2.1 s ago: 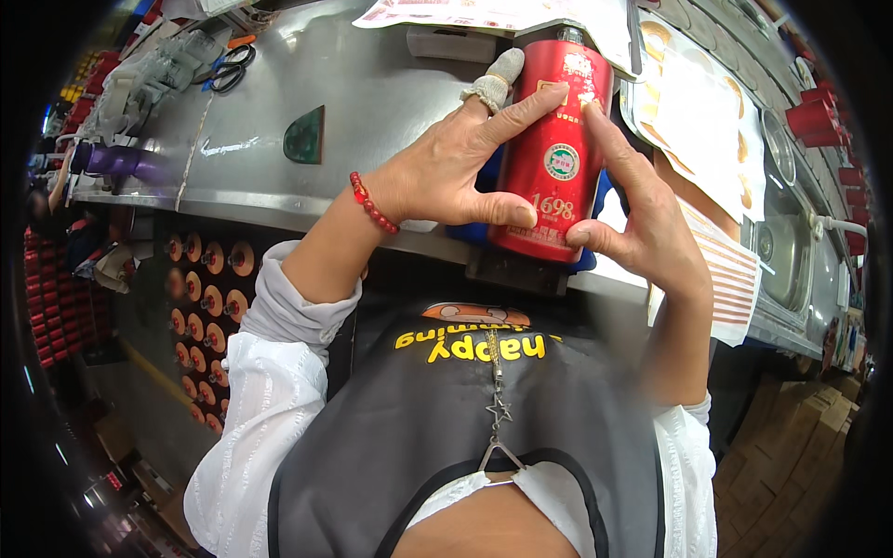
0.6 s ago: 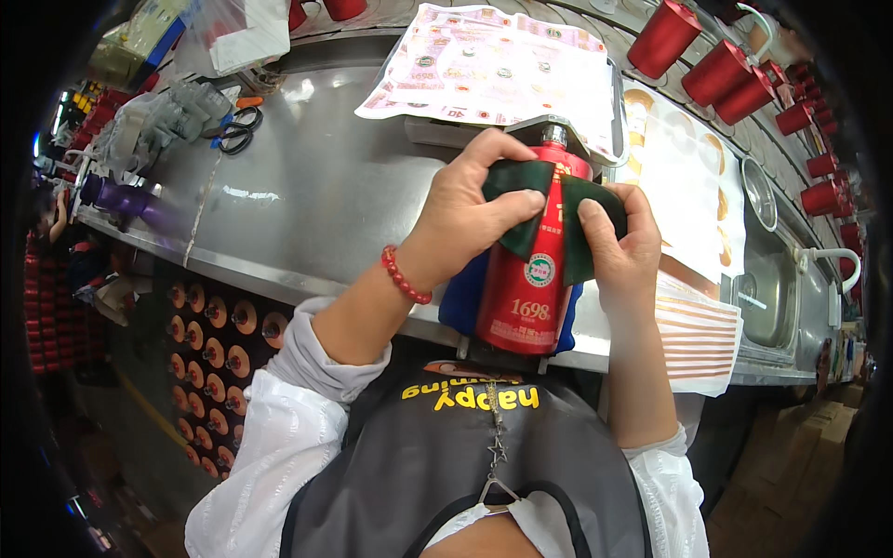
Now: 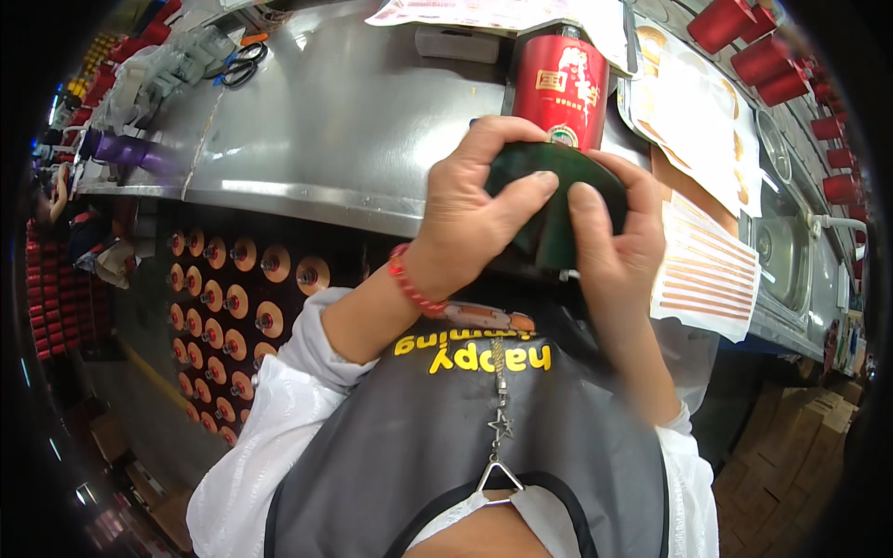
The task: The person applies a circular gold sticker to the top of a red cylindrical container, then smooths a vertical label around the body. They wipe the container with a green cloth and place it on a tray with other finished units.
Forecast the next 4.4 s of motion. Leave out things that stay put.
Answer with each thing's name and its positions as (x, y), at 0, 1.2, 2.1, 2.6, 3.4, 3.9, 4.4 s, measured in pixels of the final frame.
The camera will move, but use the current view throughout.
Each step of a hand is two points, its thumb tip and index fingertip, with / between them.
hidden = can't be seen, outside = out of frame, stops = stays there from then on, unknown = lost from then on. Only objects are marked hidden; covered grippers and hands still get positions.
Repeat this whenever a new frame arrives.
dark green scraper: (519, 188) (475, 176) (473, 103) (445, 129) (454, 128) stops
dark green scraper: (583, 209) (609, 222) (651, 228) (672, 232) (709, 315) (712, 251) hidden
thin gold strip decal: hidden hidden hidden hidden (669, 310) (643, 250) (548, 228)
left hand: (528, 176)/(519, 139) (490, 174)/(480, 141) (475, 92)/(473, 81) (437, 108)/(436, 99) (448, 131)/(446, 107) (524, 242)/(512, 130) (519, 211)/(500, 211)
right hand: (592, 192)/(603, 168) (608, 206)/(617, 188) (562, 165)/(549, 138) (673, 266)/(658, 238) (685, 313)/(692, 308) (665, 276)/(672, 270) (573, 240)/(588, 238)

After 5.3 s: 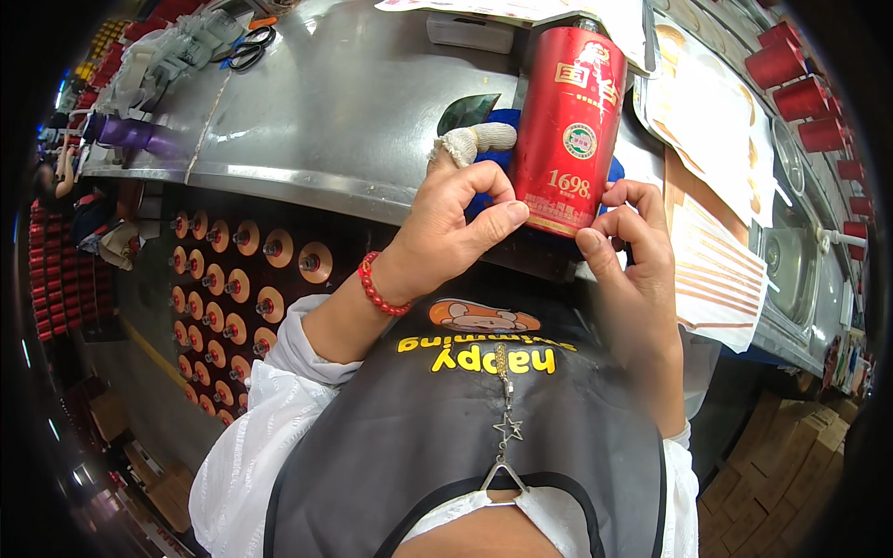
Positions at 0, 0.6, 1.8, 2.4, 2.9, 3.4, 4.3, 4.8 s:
thin gold strip decal: (553, 225) (553, 226) (555, 222) (577, 236) (569, 233) (580, 236) (597, 241) (578, 235)
left hand: (523, 212)/(501, 212) (525, 214)/(503, 210) (496, 250)/(504, 201) (519, 256)/(552, 255) (526, 231)/(553, 212) (555, 251)/(591, 238) (537, 242)/(566, 253) (512, 239)/(537, 254)
right hand: (579, 233)/(594, 239) (577, 233)/(595, 238) (584, 238)/(610, 244) (594, 239)/(603, 248) (600, 244)/(611, 251) (609, 245)/(620, 253) (618, 249)/(631, 265) (604, 243)/(616, 257)

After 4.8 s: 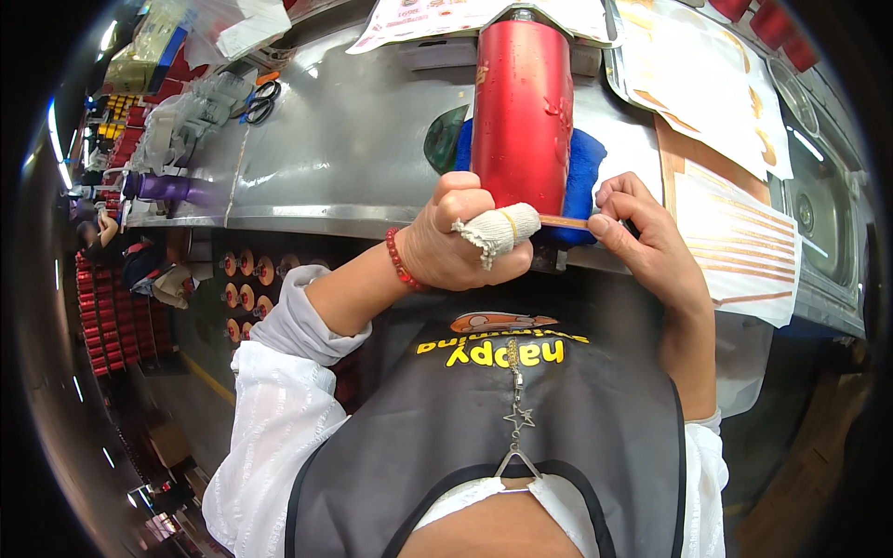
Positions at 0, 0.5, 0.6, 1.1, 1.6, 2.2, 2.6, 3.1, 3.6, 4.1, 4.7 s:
thin gold strip decal: (562, 222) (570, 220) (577, 221) (569, 219) (557, 218) (540, 216) (521, 212) (539, 218) (542, 219) (547, 219) (536, 216)
left hand: (500, 236)/(521, 246) (514, 234)/(534, 243) (520, 232)/(544, 238) (514, 233)/(535, 244) (535, 243)/(547, 239) (530, 226)/(551, 165) (525, 221)/(480, 126) (509, 206)/(471, 124) (522, 208)/(472, 125) (527, 209)/(469, 128) (530, 240)/(567, 222)
right hand: (590, 225)/(611, 238) (588, 224)/(610, 237) (588, 223)/(610, 236) (580, 223)/(596, 228) (575, 224)/(592, 226) (581, 224)/(595, 221) (565, 235)/(585, 216) (556, 227)/(579, 207) stops

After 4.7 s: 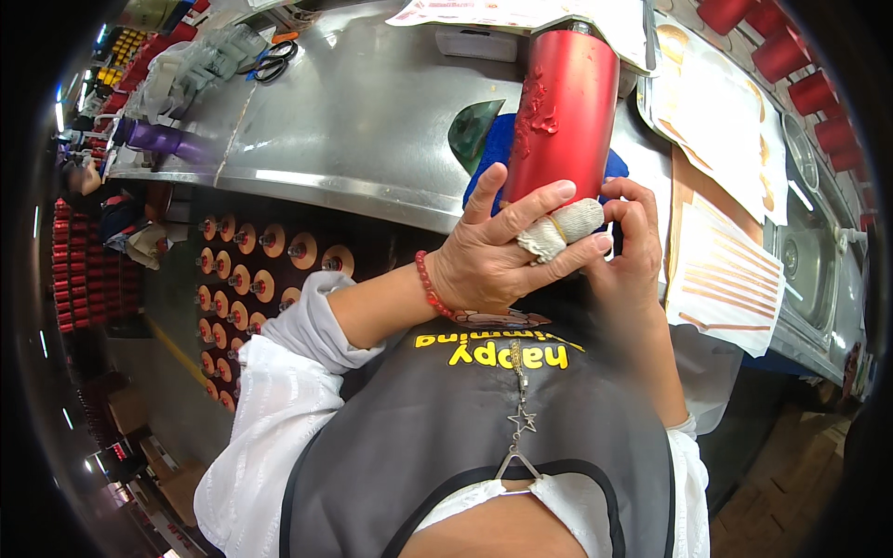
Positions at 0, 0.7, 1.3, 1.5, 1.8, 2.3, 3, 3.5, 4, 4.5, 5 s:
red bottle with gold lettering: (562, 126) (567, 118) (563, 122) (559, 126) (550, 176) (278, 450) (306, 456) (270, 441) hidden hidden hidden
dark green scraper: hidden (587, 232) (659, 231) hidden hidden hidden hidden hidden hidden hidden hidden
thin gold strip decal: (558, 222) (547, 217) (540, 220) (540, 226) (515, 291) (333, 425) hidden hidden hidden hidden hidden
left hand: (547, 244)/(589, 232) (550, 218)/(569, 146) (488, 163)/(490, 104) (534, 30)/(553, 50) (564, 49)/(565, 74) (224, 468)/(230, 457) (293, 457)/(296, 464) (258, 446)/(262, 450) (214, 404)/(217, 406) (208, 393)/(211, 402) unknown
right hand: (569, 232)/(599, 219) (599, 211)/(601, 197) (672, 214)/(673, 183) (732, 93)/(718, 61) outside (538, 121)/(530, 93) (509, 116)/(505, 80) (442, 70)/(435, 35) (434, 10)/outside outside unknown

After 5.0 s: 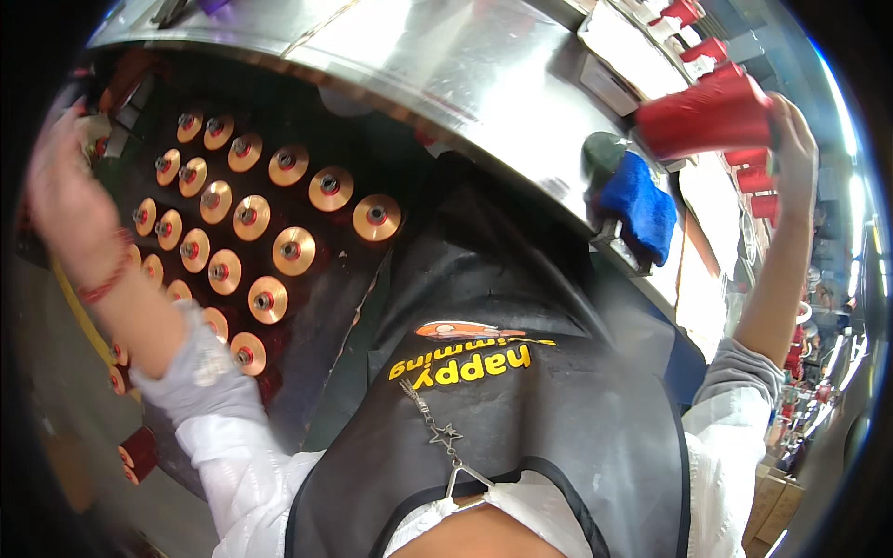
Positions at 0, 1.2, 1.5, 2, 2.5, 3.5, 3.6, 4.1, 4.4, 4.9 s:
plain red bottle: (705, 117) (587, 108) (585, 105) (590, 107) (582, 106) (560, 99) (564, 97) (569, 104) (552, 105) (649, 112)
white cover paper sheet: hidden (707, 197) (706, 193) (709, 188) (728, 193) hidden hidden hidden hidden hidden
gold ring sticker: hidden hidden hidden hidden (716, 218) (716, 218) (716, 218) (716, 236) hidden hidden
right hand: (777, 99)/(765, 88) (695, 232)/(701, 228) (695, 228)/(697, 226) (722, 198)/(732, 197) (754, 203)/(751, 199) (742, 290)/(741, 278) (732, 260)/(728, 245) (716, 245)/(718, 255) (736, 209)/(733, 217) (713, 198)/(712, 211)

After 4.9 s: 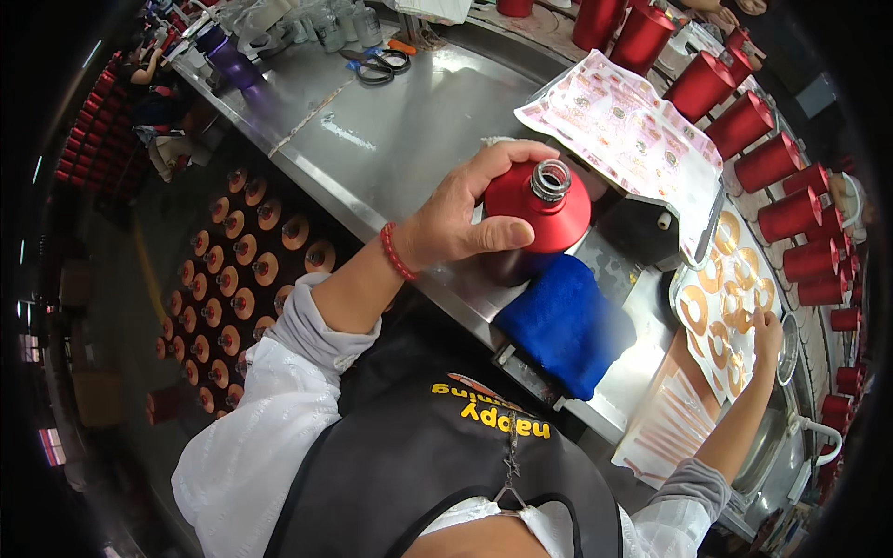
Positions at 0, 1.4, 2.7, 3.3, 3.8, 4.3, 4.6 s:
plain red bottle: (533, 220) (498, 209) (510, 189) (510, 183) (506, 177) (507, 174) (507, 170)
dark green scraper: hidden hidden (582, 204) (574, 197) (572, 194) (570, 190) (569, 182)
gold ring sticker: hidden (513, 195) (520, 169) (517, 161) (516, 158) (511, 151) (515, 150)
left hand: (532, 243)/(547, 150) (482, 207)/(509, 143) (486, 173)/(515, 131) (494, 169)/(517, 127) (487, 142)/(515, 125) (489, 160)/(516, 122) (491, 157)/(500, 118)
right hand: (758, 308)/(755, 324) (587, 206)/(566, 192) (549, 190)/(560, 179) (529, 189)/(553, 169) (529, 184)/(552, 162) (527, 180)/(552, 154) (532, 172)/(550, 150)

